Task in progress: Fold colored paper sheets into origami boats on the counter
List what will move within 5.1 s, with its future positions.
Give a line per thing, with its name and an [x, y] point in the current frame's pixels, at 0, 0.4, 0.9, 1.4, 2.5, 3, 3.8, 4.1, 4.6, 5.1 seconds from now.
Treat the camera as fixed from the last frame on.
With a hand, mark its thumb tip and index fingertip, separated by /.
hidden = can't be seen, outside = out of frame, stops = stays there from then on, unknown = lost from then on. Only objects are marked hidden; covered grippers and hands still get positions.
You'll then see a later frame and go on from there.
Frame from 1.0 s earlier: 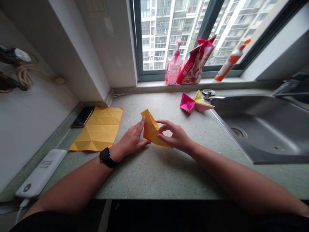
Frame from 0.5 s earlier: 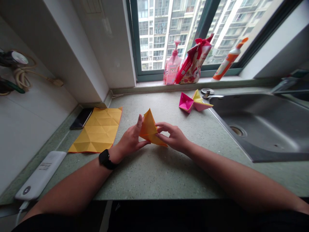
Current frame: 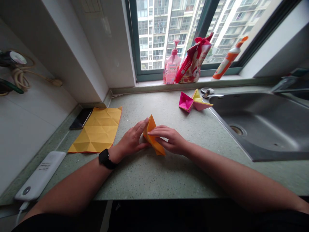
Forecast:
left hand: [151, 145]/[148, 120] [154, 150]/[149, 119] [149, 142]/[149, 118] [143, 133]/[150, 120] [146, 143]/[157, 141] [151, 151]/[156, 147] [155, 165]/[161, 145] stops
right hand: [155, 139]/[146, 137] [154, 140]/[148, 137] [151, 144]/[149, 141] [153, 138]/[151, 132] [158, 132]/[155, 131] [155, 137]/[151, 138] [152, 132]/[146, 127] [149, 130]/[144, 122] [141, 127]/[141, 116] [134, 136]/[132, 120]

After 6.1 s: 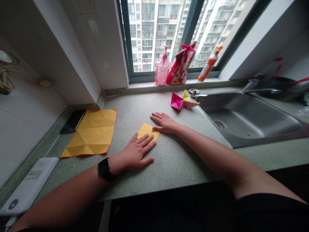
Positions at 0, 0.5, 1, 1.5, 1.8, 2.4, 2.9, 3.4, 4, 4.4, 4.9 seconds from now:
folded yellow origami paper: [148, 133] [150, 135] [149, 134] [147, 134] [146, 135] [148, 141] [149, 142] [151, 140] [153, 136] stops
left hand: [154, 161]/[156, 143] [146, 148]/[147, 133] [145, 142]/[149, 142] [144, 141]/[146, 141] [142, 139]/[144, 139] [142, 138]/[144, 139] [141, 136]/[144, 137] [143, 138]/[147, 136] [146, 141]/[151, 139] [150, 147]/[153, 138] [149, 147]/[152, 139]
right hand: [151, 129]/[149, 117] [154, 129]/[150, 121] [152, 132]/[148, 132] [152, 142]/[148, 139] [152, 137]/[149, 139] [154, 136]/[152, 139] [153, 134]/[152, 136] [153, 130]/[154, 132] [154, 132]/[151, 133] [155, 139]/[152, 140] [156, 138]/[153, 140]

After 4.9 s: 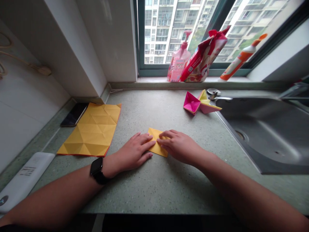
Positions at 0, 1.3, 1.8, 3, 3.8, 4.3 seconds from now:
folded yellow origami paper: [158, 142] [155, 142] [156, 142] [153, 140] [153, 132] [151, 139]
left hand: [152, 155]/[157, 145] [143, 151]/[144, 151] [149, 153]/[151, 147] [146, 140]/[144, 122] [147, 140]/[142, 134] [138, 138]/[143, 138]
right hand: [162, 144]/[158, 146] [158, 145]/[152, 143] [163, 140]/[152, 140] [163, 133]/[159, 121] [157, 137]/[155, 134] [160, 139]/[159, 142]

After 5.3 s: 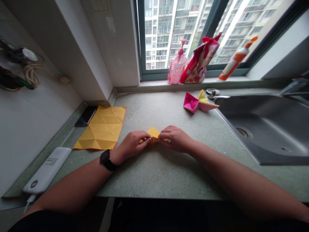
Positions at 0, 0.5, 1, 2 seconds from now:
left hand: [151, 140]/[152, 142] [149, 135]/[151, 133] [148, 135]/[153, 131] [151, 140]/[157, 141]
right hand: [158, 140]/[159, 143] [158, 135]/[162, 139] [157, 132]/[159, 134] [158, 132]/[156, 131]

